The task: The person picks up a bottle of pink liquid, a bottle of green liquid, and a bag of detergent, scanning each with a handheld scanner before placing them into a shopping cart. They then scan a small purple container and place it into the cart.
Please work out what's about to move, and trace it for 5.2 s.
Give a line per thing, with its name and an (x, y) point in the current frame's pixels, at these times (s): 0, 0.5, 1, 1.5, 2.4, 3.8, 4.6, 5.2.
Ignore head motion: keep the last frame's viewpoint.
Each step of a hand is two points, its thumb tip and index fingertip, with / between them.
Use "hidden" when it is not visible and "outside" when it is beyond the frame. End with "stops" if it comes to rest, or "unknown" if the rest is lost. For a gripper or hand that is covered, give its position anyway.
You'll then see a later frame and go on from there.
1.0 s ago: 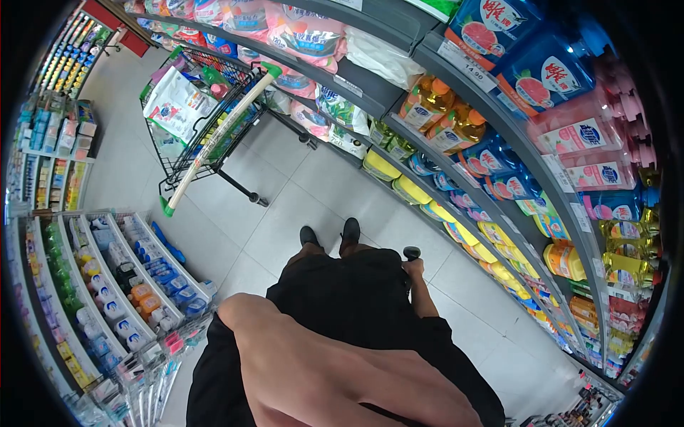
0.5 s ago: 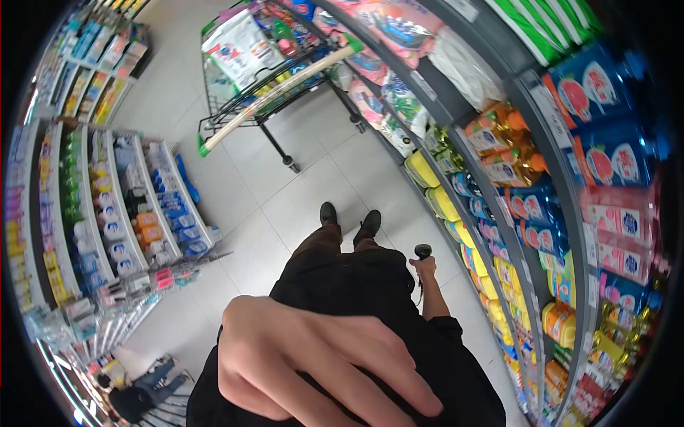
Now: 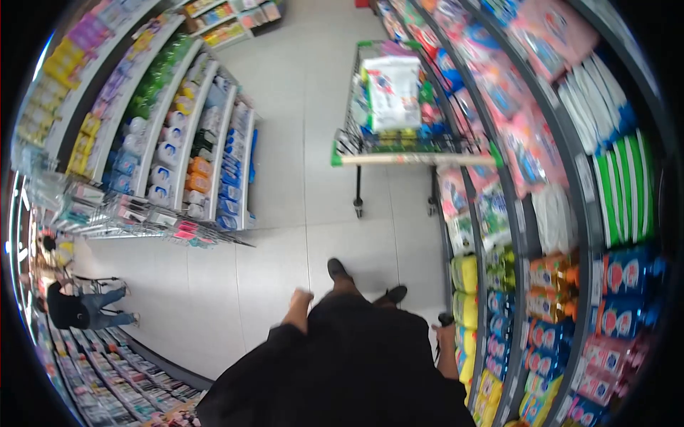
black handheld barcode scanner: (446, 319) (399, 257) (308, 187) (295, 147) (274, 108) (271, 106) (278, 108) (283, 109)
left hand: (311, 286)/(306, 287) (277, 293)/(275, 290) (263, 272)/(264, 270) (201, 193)/(202, 188) (90, 95)/(111, 65) (98, 64)/(122, 46) (141, 43)/(142, 38) (146, 31)/(150, 26)
right hand: (430, 325)/(439, 329) (391, 268)/(401, 264) (312, 196)/(314, 191) (296, 155)/(299, 153) (273, 116)/(277, 114) (269, 112)/(275, 111) (275, 114)/(279, 113) (281, 115)/(285, 115)

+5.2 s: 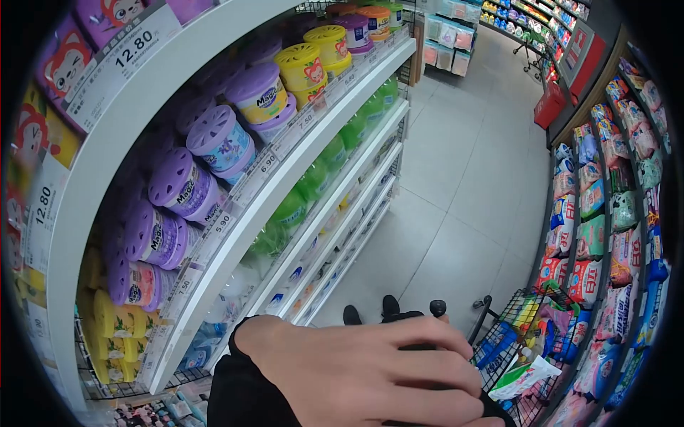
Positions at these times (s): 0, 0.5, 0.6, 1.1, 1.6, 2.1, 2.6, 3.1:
black handheld barcode scanner: (438, 309) (437, 313) (438, 312) (446, 276) (432, 287) (439, 277) (435, 271) (406, 302)
small purple-lidded air freshener tub: (260, 93) (260, 93) (260, 93) (260, 93) (261, 82) (277, 80) (360, 258) (351, 278)
left hand: outside/(468, 421) outside outside (323, 226)/(319, 189) (282, 88)/(252, 66) (288, 86)/(276, 54) (338, 246)/(370, 235) (335, 258)/(369, 258)
right hand: (431, 318)/(434, 316) (431, 323)/(434, 322) (432, 321)/(435, 320) (435, 286)/(441, 287) (423, 295)/(427, 298) (428, 286)/(432, 291) (414, 289)/(416, 280) (393, 322)/(397, 316)

